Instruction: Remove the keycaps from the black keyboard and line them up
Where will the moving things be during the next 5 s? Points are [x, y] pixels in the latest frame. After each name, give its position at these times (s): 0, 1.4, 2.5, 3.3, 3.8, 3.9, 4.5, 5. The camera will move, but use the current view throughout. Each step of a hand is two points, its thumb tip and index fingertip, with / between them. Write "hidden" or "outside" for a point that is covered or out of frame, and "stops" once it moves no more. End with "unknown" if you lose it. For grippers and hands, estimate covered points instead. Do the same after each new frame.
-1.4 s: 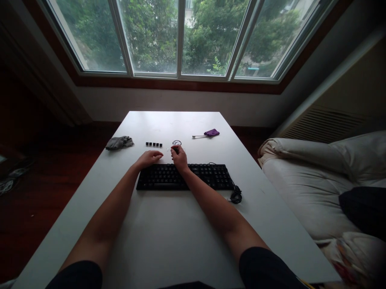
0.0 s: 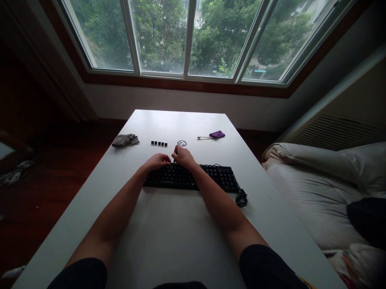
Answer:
wire keycap puller: [176, 154] [182, 145] [180, 147] [185, 153] [184, 154] [184, 154] [185, 149] [189, 146]
black keycap: [175, 164] [174, 148] [169, 152] [167, 146] stops
left hand: [170, 164]/[171, 163] [171, 161]/[171, 160] [169, 153]/[171, 150] [169, 149]/[169, 147] [171, 144]/[172, 144] [171, 145]/[171, 144] [171, 144]/[172, 143] [177, 163]/[177, 162]
right hand: [175, 154]/[175, 153] [180, 146]/[178, 146] [179, 149]/[178, 149] [184, 153]/[183, 153] [183, 154]/[183, 154] [183, 154]/[182, 154] [184, 151]/[183, 151] [189, 147]/[185, 143]

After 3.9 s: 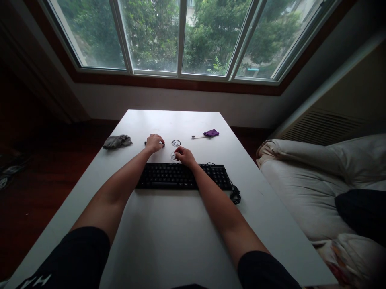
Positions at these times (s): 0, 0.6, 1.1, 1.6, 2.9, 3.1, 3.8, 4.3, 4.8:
wire keycap puller: [177, 154] [178, 149] [181, 146] [184, 141] [178, 146] [175, 149] [174, 150] [173, 152] [174, 156]
left hand: [164, 145]/[164, 144] [164, 144]/[165, 144] [169, 163]/[170, 162] [170, 188]/[174, 163] [168, 186]/[173, 164] stops
right hand: [176, 154]/[175, 154] [176, 151]/[175, 151] [181, 147]/[177, 143] [182, 142]/[185, 139] [178, 144]/[179, 141] [176, 144]/[177, 141] [173, 149]/[174, 147] [172, 152]/[174, 150] [172, 159]/[172, 158]

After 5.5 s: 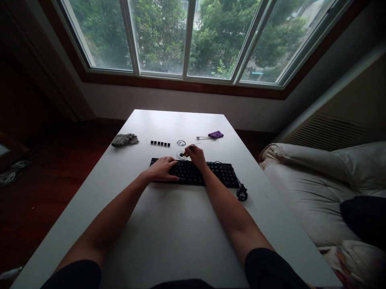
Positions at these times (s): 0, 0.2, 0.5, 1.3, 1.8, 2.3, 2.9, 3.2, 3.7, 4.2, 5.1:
black keycap: [182, 155] [181, 156] [178, 158] [178, 158] [177, 156] [173, 146] stops
left hand: [178, 178]/[180, 163] [178, 163]/[177, 158] [177, 160]/[178, 158] [178, 161]/[181, 157] [176, 159]/[179, 156] [172, 147]/[175, 145] [174, 145]/[176, 144] stops

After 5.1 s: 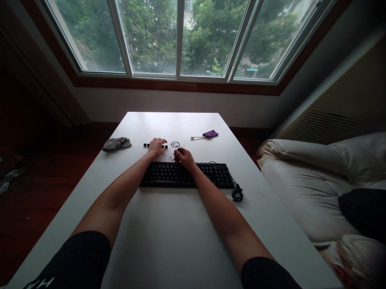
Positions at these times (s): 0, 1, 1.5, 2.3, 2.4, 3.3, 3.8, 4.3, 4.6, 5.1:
wire keycap puller: [180, 152] [180, 151] [180, 151] [179, 148] [179, 148] [172, 156] [178, 151] [175, 150] stops
left hand: [164, 148]/[167, 144] [167, 146]/[169, 146] [167, 145]/[169, 144] [173, 180]/[173, 163] [173, 184]/[173, 163] [164, 186]/[169, 164] [168, 171]/[168, 162] [167, 162]/[169, 160] stops
right hand: [175, 150]/[175, 154] [175, 150]/[176, 154] [175, 150]/[175, 154] [176, 149]/[178, 150] [177, 148]/[178, 150] [170, 159]/[171, 158] [176, 150]/[178, 151] [172, 153]/[174, 153] stops

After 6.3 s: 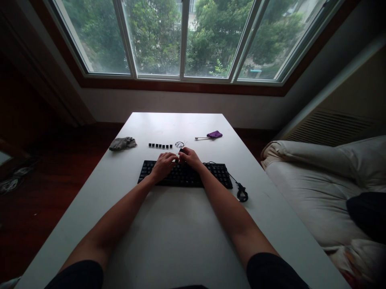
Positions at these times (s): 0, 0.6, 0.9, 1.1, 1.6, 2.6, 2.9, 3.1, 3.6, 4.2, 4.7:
wire keycap puller: [182, 151] [188, 149] [190, 148] [189, 149] [189, 149] [190, 149] [190, 149] [189, 149] [187, 155] stops
black keycap: [176, 158] [169, 151] [174, 145] [177, 144] [176, 145] stops
left hand: [176, 163]/[179, 160] [171, 152]/[172, 150] [175, 147]/[177, 146] [177, 147]/[179, 146] [177, 147]/[179, 145] [177, 147]/[180, 143] [177, 151]/[178, 149] [177, 161]/[177, 159] [181, 175]/[178, 164] [182, 174]/[180, 164] [184, 176]/[182, 165]
right hand: [178, 154]/[180, 154] [187, 148]/[188, 150] [189, 146]/[189, 149] [189, 147]/[189, 149] [189, 147]/[189, 150] [189, 147]/[190, 150] [190, 148]/[191, 149] [188, 149]/[189, 149] [187, 156]/[186, 157] stops

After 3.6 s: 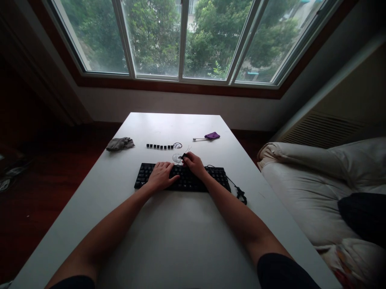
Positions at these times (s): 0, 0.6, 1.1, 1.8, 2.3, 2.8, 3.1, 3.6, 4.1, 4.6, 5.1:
black keycap: hidden hidden hidden hidden [180, 167] [180, 167] [184, 160] [177, 164] stops

